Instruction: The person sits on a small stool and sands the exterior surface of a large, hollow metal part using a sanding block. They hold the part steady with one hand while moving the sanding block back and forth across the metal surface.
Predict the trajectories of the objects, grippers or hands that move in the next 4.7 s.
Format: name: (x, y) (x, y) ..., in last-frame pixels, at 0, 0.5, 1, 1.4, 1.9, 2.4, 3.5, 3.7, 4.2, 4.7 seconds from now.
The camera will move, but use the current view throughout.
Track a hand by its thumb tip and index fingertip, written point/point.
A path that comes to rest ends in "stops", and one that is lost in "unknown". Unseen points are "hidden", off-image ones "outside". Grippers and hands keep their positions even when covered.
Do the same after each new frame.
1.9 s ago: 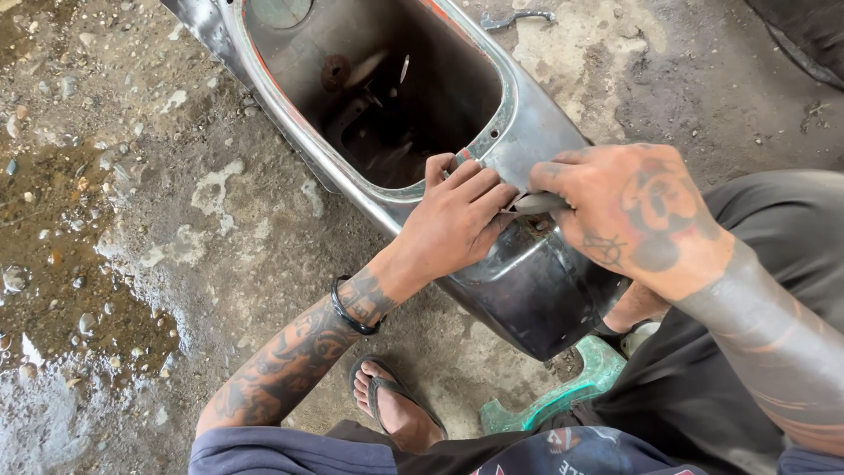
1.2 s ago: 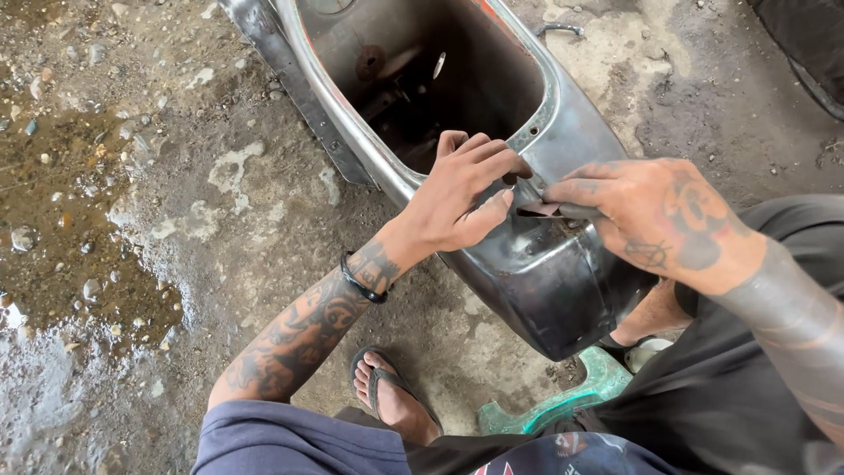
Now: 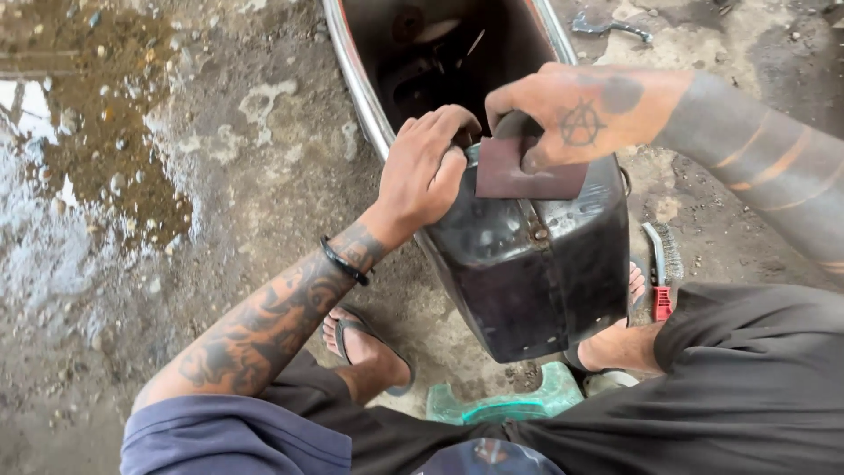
left hand: (456, 156)/(479, 131) (458, 150)/(466, 126) (453, 149)/(474, 121) (451, 148)/(470, 121) (449, 151)/(474, 124) (449, 153)/(473, 122) (448, 153)/(467, 129) (449, 152)/(461, 131) (449, 150)/(457, 136) (445, 147)/(446, 140)
right hand: (538, 164)/(512, 146) (542, 145)/(489, 112) (549, 146)/(497, 113) (554, 166)/(485, 149) (535, 169)/(493, 134) (547, 164)/(497, 127) (540, 178)/(498, 136) (572, 166)/(503, 132) (566, 164)/(500, 131) (558, 180)/(500, 135)

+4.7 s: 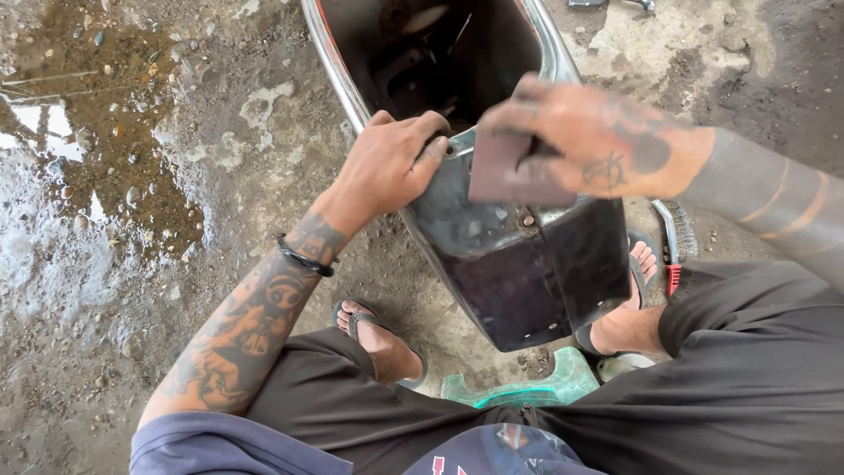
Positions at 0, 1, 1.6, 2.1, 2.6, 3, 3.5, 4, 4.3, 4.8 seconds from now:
sanding block wrapped in maroon sandpaper: (517, 166) (521, 179) (520, 167) (522, 174) (520, 174) (525, 150) (521, 173) stops
right hand: (553, 167)/(490, 125) (552, 168)/(491, 127) (535, 165)/(497, 115) (529, 173)/(493, 124) (537, 169)/(494, 117) (536, 157)/(502, 100) (522, 176)/(490, 117) (543, 168)/(485, 124) (526, 172)/(486, 117) (529, 174)/(490, 121)

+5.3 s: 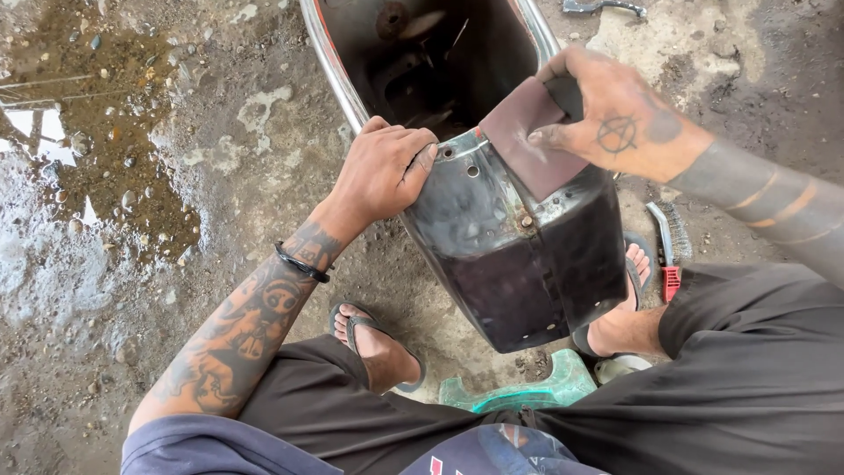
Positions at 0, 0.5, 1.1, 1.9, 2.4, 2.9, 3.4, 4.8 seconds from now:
sanding block wrapped in maroon sandpaper: (538, 135) (552, 135) (577, 147) (576, 146) (568, 147) (575, 147) (557, 127) (535, 158)
left hand: (430, 150)/(432, 150) (432, 150)/(433, 153) (464, 176)/(471, 141) (536, 225)/(525, 215) (469, 208)/(485, 177) (470, 220)/(491, 192) (469, 221)/(489, 193) (494, 194)/(525, 157)
right hand: (543, 142)/(545, 95) (560, 143)/(568, 78) (592, 149)/(563, 95) (588, 148)/(559, 90) (581, 152)/(554, 93) (582, 149)/(565, 94) (573, 132)/(557, 89) (587, 152)/(550, 93)

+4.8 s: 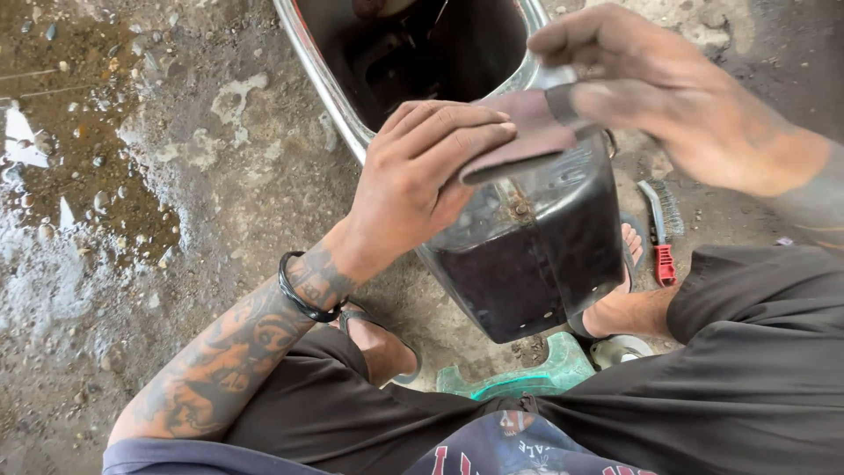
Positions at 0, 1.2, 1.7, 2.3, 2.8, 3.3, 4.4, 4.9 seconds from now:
sanding block wrapped in maroon sandpaper: (521, 132) (580, 189) (557, 213) (564, 206) (589, 137) (565, 192) (635, 115) (650, 153)
left hand: (479, 173)/(510, 131) (466, 131)/(444, 90) (464, 134)/(445, 100) (462, 136)/(447, 105) (461, 137)/(448, 109) (463, 138)/(450, 105) (466, 141)/(452, 107) (468, 175)/(479, 130)
right hand: (579, 123)/(535, 58) (585, 212)/(566, 199) (566, 219)/(544, 216) (559, 239)/(541, 227) (592, 155)/(579, 151) (577, 193)/(566, 175) (609, 165)/(594, 141) (639, 172)/(665, 135)

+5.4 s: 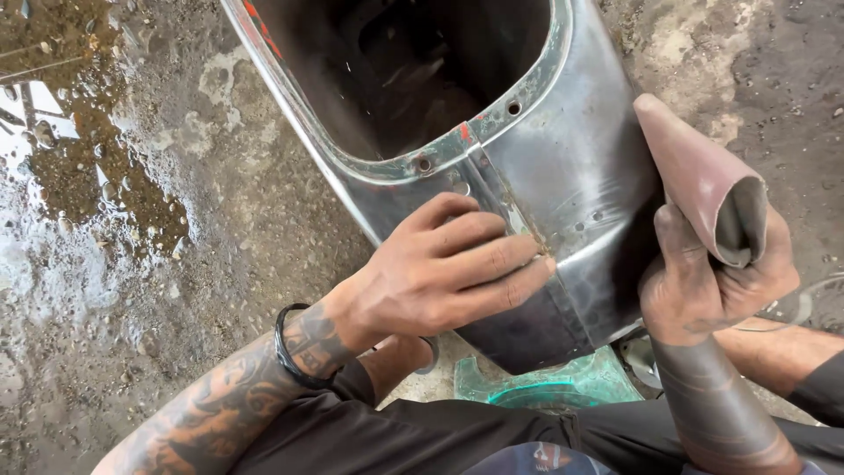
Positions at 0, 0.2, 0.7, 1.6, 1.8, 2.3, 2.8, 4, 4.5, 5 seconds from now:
sanding block wrapped in maroon sandpaper: (703, 178) (708, 176) (708, 179) (594, 265) (593, 271) (687, 133) (590, 282) (746, 182) (609, 208) (624, 164)
large hollow metal body shell: (455, 124) (457, 118) (463, 121) (470, 145) (475, 146) (473, 143) (471, 143) (490, 136) (479, 131) (484, 136)
left hand: (524, 267)/(550, 264) (527, 254)/(543, 270) (534, 261)/(536, 263) (467, 207)/(484, 144) (467, 206)/(483, 141) (461, 207)/(481, 141) (461, 211)/(481, 140) (477, 214)/(501, 133) (484, 218)/(509, 128) (567, 224)/(546, 186)
right hand: (676, 215)/(721, 184) (683, 216)/(724, 190) (679, 211)/(716, 174) (596, 308)/(565, 283) (596, 301)/(566, 293) (674, 193)/(671, 159) (601, 299)/(573, 303) (755, 195)/(775, 168) (681, 238)/(659, 185) (646, 199)/(616, 50)

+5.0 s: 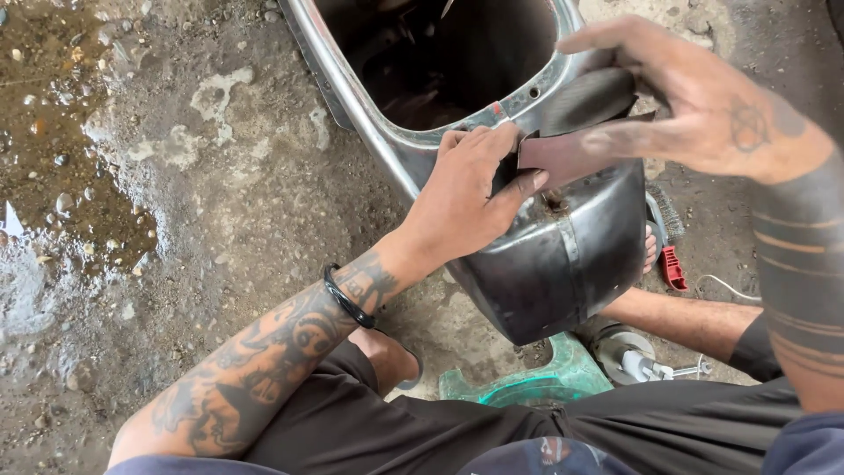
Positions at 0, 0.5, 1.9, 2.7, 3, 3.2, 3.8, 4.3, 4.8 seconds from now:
sanding block wrapped in maroon sandpaper: (578, 132) (571, 150) (516, 167) (527, 169) (590, 138) (604, 143) (611, 138) (554, 151) (589, 152)
left hand: (539, 181)/(523, 153) (541, 191)/(525, 138) (485, 208)/(462, 193) (496, 211)/(474, 195) (555, 174)/(535, 155) (564, 174)/(545, 152) (571, 167)/(552, 138) (517, 182)/(492, 151) (542, 174)/(527, 147)
right hand: (594, 154)/(568, 57) (585, 183)/(596, 70) (541, 197)/(518, 107) (554, 196)/(535, 112) (613, 170)/(607, 77) (615, 170)/(623, 82) (611, 168)/(642, 72) (561, 177)/(585, 86) (584, 182)/(626, 91)

